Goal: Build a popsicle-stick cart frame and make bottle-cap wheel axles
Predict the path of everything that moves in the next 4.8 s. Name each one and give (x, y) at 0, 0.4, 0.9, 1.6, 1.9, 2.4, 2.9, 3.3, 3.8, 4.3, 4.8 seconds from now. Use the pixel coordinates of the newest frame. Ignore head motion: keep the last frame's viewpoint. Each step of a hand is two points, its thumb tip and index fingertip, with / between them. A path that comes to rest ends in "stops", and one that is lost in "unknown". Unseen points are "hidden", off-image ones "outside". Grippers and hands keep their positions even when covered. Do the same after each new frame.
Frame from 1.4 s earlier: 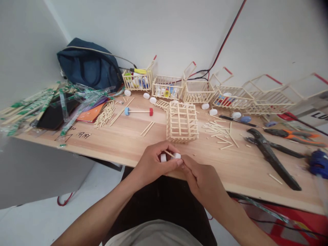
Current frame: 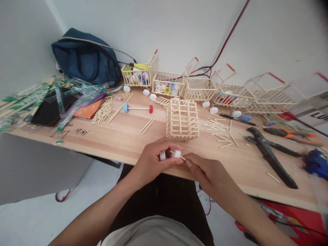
white bottle cap with a hole: (177, 154) (177, 156) (178, 156) (181, 156) (180, 157) (184, 155) (183, 157) (182, 155) (182, 153) (176, 147) (173, 144)
thin wooden axle stick: (182, 158) (172, 152) hidden hidden hidden hidden hidden hidden hidden (202, 145) (208, 144)
left hand: (185, 161)/(183, 152) (185, 164)/(185, 153) (185, 164)/(183, 153) (184, 164)/(185, 152) (182, 163)/(187, 152) (186, 167)/(184, 147) (184, 164)/(191, 152) (184, 163)/(188, 150) (186, 163)/(185, 148) (180, 152)/(184, 144) (177, 146)/(184, 141)
right hand: (187, 162)/(181, 168) (183, 160)/(179, 165) (184, 159)/(186, 170) (182, 159)/(179, 164) (183, 159)/(177, 165) (186, 159)/(184, 163) (188, 159)/(186, 167) (188, 159)/(190, 169) (189, 157)/(187, 162) (205, 147)/(202, 149) (211, 145)/(208, 146)

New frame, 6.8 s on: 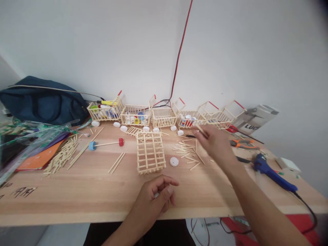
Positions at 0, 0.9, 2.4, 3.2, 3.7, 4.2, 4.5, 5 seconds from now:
thin wooden axle stick: (200, 128) hidden (202, 111) (202, 108) (210, 126) (203, 154) (197, 179) (216, 109)
plain white bottle cap: (188, 117) hidden (193, 116) (190, 114) (190, 135) (165, 185) (167, 189) (167, 190)
white bottle cap with a hole: hidden hidden hidden hidden (193, 137) (169, 181) (177, 176) (202, 110)
left hand: (174, 185)/(177, 186) (174, 190)/(177, 190) (174, 188)/(176, 190) (174, 188)/(176, 189) (175, 188)/(176, 179) (172, 189)/(173, 178) (174, 196)/(175, 183) (172, 197)/(173, 184)
right hand: (193, 131)/(190, 129) (189, 118)/(191, 115) (195, 115)/(197, 116) (195, 111)/(194, 113) (197, 130)/(192, 135) (174, 189)/(169, 188) (182, 177)/(185, 182) (204, 111)/(205, 115)

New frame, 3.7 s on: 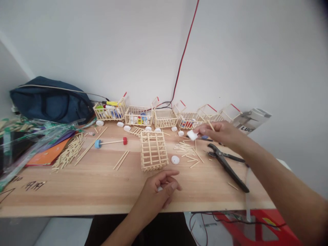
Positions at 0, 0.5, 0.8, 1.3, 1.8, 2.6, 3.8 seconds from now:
thin wooden axle stick: (211, 125) (205, 148) (200, 168) (215, 111) (194, 133) (195, 140) (176, 175)
plain white bottle cap: (191, 135) (169, 178) (171, 182) (171, 183) (172, 185) stops
white bottle cap with a hole: (194, 137) (172, 175) (180, 170) (202, 112) (196, 120) (185, 136) hidden
left hand: (177, 182)/(178, 175) (176, 182)/(176, 174) (178, 189)/(177, 178) (176, 189)/(175, 179) (178, 192)/(179, 181) (178, 191)/(178, 181) (179, 191)/(175, 181)
right hand: (198, 130)/(193, 134) (178, 183)/(173, 182) (185, 170)/(187, 175) (204, 113)/(205, 116) (186, 136)/(185, 136) (187, 134)/(184, 141) (180, 160)/(177, 157)

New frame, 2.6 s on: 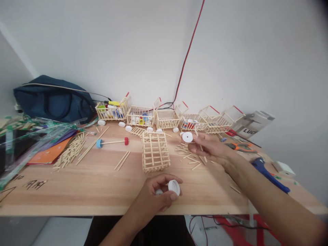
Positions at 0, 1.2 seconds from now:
thin wooden axle stick: (199, 141) (178, 177)
right hand: (190, 135)/(186, 143) (182, 161)/(179, 159)

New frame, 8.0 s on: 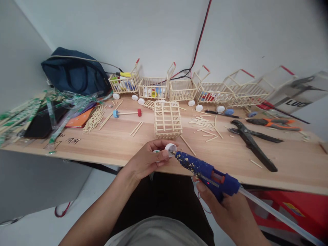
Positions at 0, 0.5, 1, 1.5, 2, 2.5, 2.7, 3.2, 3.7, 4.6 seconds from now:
white bottle cap with a hole: (171, 150) (171, 151) (171, 151) (171, 152) (172, 155) (173, 155) (176, 156) (175, 154) (179, 155) (189, 155)
white bottle cap with green print: (156, 152) (157, 152) (157, 152) (158, 152) (158, 154) (159, 155) (160, 155) (160, 155) (162, 155) (171, 159)
blue hot glue gun: (210, 175) (211, 176) (210, 176) (210, 176) (210, 178) (210, 179) (209, 175) (211, 177) (212, 175) (223, 175)
left hand: (172, 154)/(176, 147) (172, 156)/(174, 149) (173, 156)/(174, 149) (174, 159)/(174, 149) (176, 163)/(174, 152) (178, 164)/(175, 152) (181, 168)/(177, 153) (182, 162)/(177, 153) (185, 166)/(180, 151) (196, 166)/(193, 146)
right hand: (197, 183)/(195, 174) (195, 181)/(193, 175) (195, 181)/(193, 174) (196, 183)/(193, 178) (197, 184)/(193, 184) (197, 186)/(195, 187) (199, 182)/(193, 191) (198, 184)/(193, 189) (204, 181)/(197, 189) (217, 181)/(207, 191)

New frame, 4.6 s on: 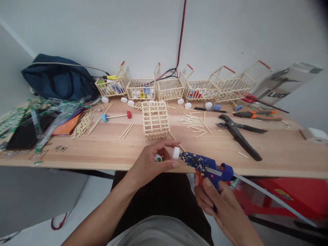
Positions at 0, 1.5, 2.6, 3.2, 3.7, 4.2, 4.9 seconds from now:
white bottle cap with a hole: (176, 153) (192, 147) (195, 144) (195, 143) (190, 139) (210, 136) (210, 136)
white bottle cap with green print: (158, 159) (174, 150) (178, 145) hidden hidden (171, 144) (182, 143)
blue hot glue gun: (208, 169) (227, 162) (231, 158) (226, 157) (238, 149) (245, 146) (237, 132)
left hand: (182, 163)/(180, 144) (191, 153)/(197, 142) (196, 150)/(198, 140) (194, 148)/(199, 141) (185, 142)/(192, 134) (177, 129)/(179, 126) (188, 144)/(187, 134)
right hand: (202, 175)/(195, 186) (220, 170)/(212, 180) (226, 165)/(226, 182) (220, 164)/(230, 179) (228, 156)/(240, 174) (234, 154)/(235, 169) (228, 136)/(220, 144)

